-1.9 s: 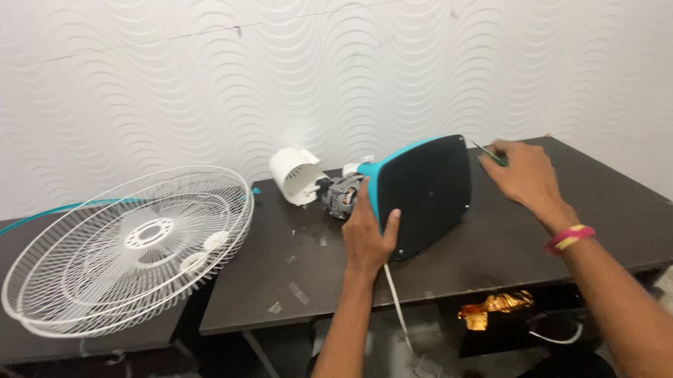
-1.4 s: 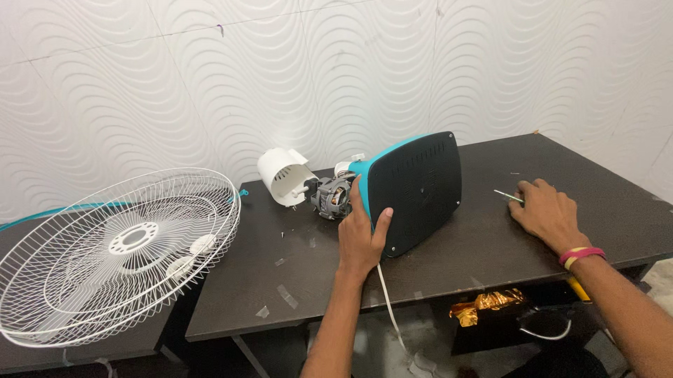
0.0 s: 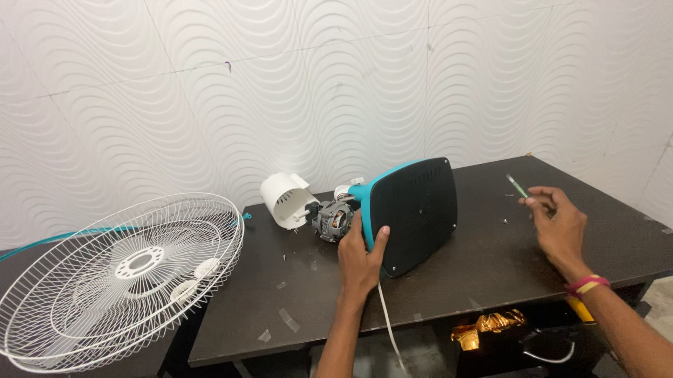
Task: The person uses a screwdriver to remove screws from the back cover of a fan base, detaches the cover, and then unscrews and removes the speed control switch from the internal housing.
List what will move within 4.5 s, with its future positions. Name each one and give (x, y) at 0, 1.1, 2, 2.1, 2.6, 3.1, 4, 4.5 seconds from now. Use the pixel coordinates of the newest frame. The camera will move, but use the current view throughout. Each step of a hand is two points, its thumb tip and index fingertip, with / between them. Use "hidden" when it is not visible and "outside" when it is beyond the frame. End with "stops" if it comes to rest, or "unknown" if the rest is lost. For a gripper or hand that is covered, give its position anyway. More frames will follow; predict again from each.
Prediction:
green-handled screwdriver: (522, 191) (435, 279) (435, 274) (435, 274) (432, 276) (422, 273) (418, 270) (434, 263)
left hand: (386, 226)/(371, 210) (396, 247)/(379, 240) (396, 246)/(375, 238) stops
right hand: (533, 200)/(532, 192) (438, 278)/(438, 276) (440, 275)/(439, 273) (440, 274)/(440, 273) (438, 273)/(442, 274) (429, 279)/(435, 273) (431, 273)/(428, 265) (436, 270)/(440, 257)

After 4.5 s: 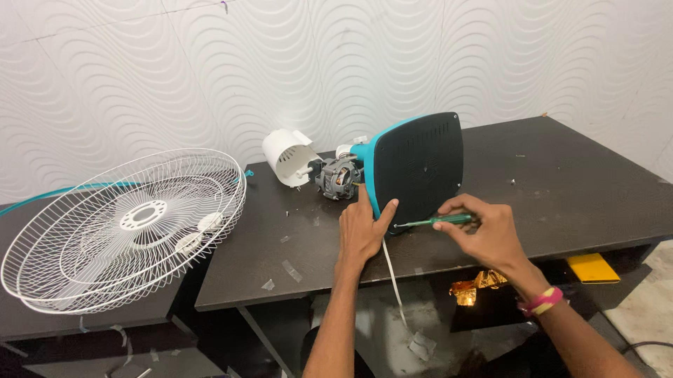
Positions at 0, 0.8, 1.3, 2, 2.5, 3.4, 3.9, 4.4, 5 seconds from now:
green-handled screwdriver: (435, 220) (443, 217) (435, 224) (435, 223) (434, 225) (425, 230) (434, 228) stops
right hand: (437, 226)/(441, 215) (453, 214)/(448, 211) (449, 224)/(438, 218) (438, 223)/(437, 219) (436, 230)/(433, 224) (433, 235)/(426, 231) (440, 230)/(434, 224) (440, 228)/(433, 222) (431, 222)/(434, 219)

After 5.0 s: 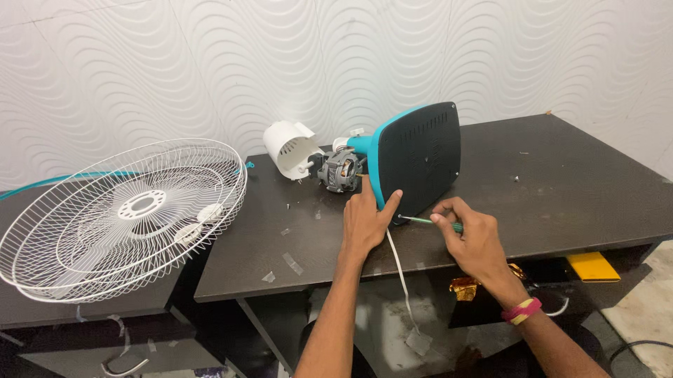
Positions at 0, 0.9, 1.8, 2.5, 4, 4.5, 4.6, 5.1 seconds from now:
green-handled screwdriver: (432, 222) (437, 220) (436, 221) (432, 221) (442, 221) (440, 200) (419, 210) (404, 220)
small silver screw: (400, 216) (400, 216) (402, 217) (401, 215) (403, 217) (530, 186) stops
right hand: (433, 217)/(437, 215) (432, 220)/(437, 216) (434, 216)/(441, 217) (433, 225)/(439, 218) (445, 224)/(450, 219) (425, 211)/(429, 209) (408, 217)/(418, 210) (404, 222)/(407, 215)

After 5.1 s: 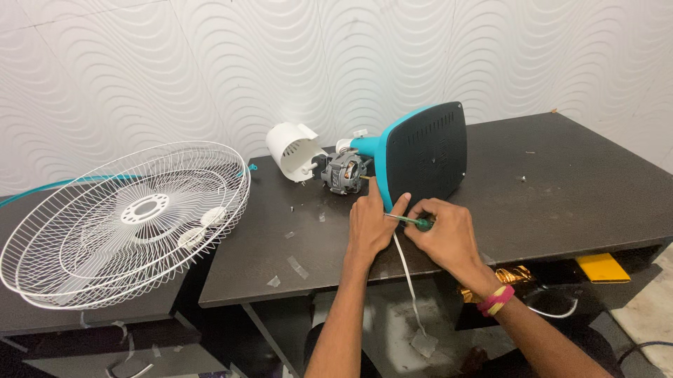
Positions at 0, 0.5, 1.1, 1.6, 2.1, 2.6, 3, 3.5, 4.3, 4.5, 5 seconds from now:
teal and black fan base with motor: (417, 161) (418, 160) (418, 161) (420, 163) (410, 167) (409, 172) (408, 171) (407, 171) (401, 168) stops
green-handled screwdriver: (410, 220) (415, 221) (511, 184) (546, 180) (534, 169) (487, 193) (483, 190) (481, 191) (467, 180) stops
left hand: (410, 193)/(383, 186) (409, 193)/(385, 189) (408, 192)/(385, 187) (408, 194)/(386, 186) (391, 193)/(370, 178) (403, 188)/(368, 179) (401, 190)/(369, 178) (400, 190)/(373, 176) (395, 195)/(369, 170) stops
right hand: (410, 223)/(413, 215) (408, 223)/(411, 217) (510, 191)/(510, 184) (534, 189)/(545, 181) (542, 174)/(544, 174) (498, 198)/(492, 191) (495, 197)/(489, 190) (491, 199)/(487, 188) (495, 200)/(473, 175) (489, 194)/(469, 174) (477, 186)/(479, 180)

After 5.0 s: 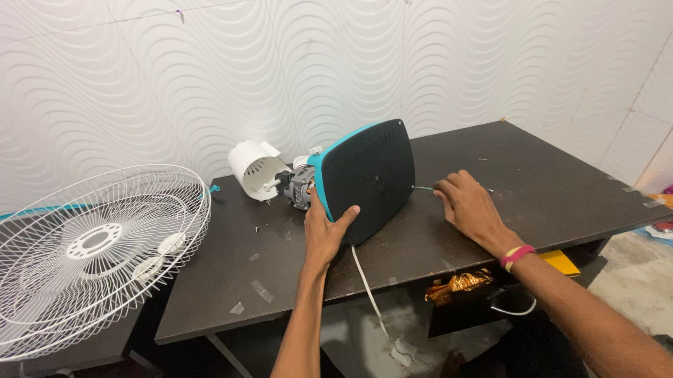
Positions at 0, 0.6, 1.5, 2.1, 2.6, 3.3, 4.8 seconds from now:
left hand: (357, 209)/(332, 185) (361, 207)/(321, 185) (398, 152)/(364, 135) (401, 166)/(370, 138) stops
right hand: (437, 195)/(438, 188) (438, 190)/(438, 185) (433, 198)/(429, 190) (430, 207)/(427, 192) (433, 203)/(436, 201) (431, 208)/(426, 197) (437, 205)/(433, 189)

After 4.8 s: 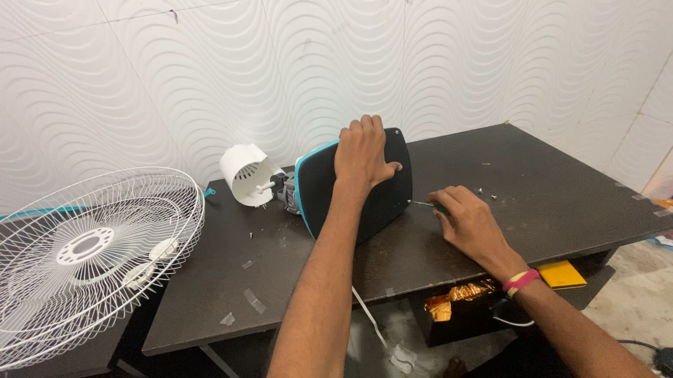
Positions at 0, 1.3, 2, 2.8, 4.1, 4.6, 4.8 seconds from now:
green-handled screwdriver: (432, 205) (426, 206) (421, 199) (423, 199) (496, 183) (503, 159) (504, 166)
small silver screw: (409, 202) (409, 202) (409, 203) hidden (475, 197) stops
left hand: (398, 171)/(368, 144) (400, 171)/(370, 143) (400, 170)/(371, 142) (400, 169)/(372, 142) (402, 171)/(372, 144) (402, 147)/(376, 149) (401, 139)/(378, 151)
right hand: (435, 213)/(431, 197) (431, 208)/(428, 203) (413, 205)/(417, 199) (408, 204)/(420, 201) (487, 186)/(499, 180) (507, 167)/(503, 154) (503, 166)/(509, 167)

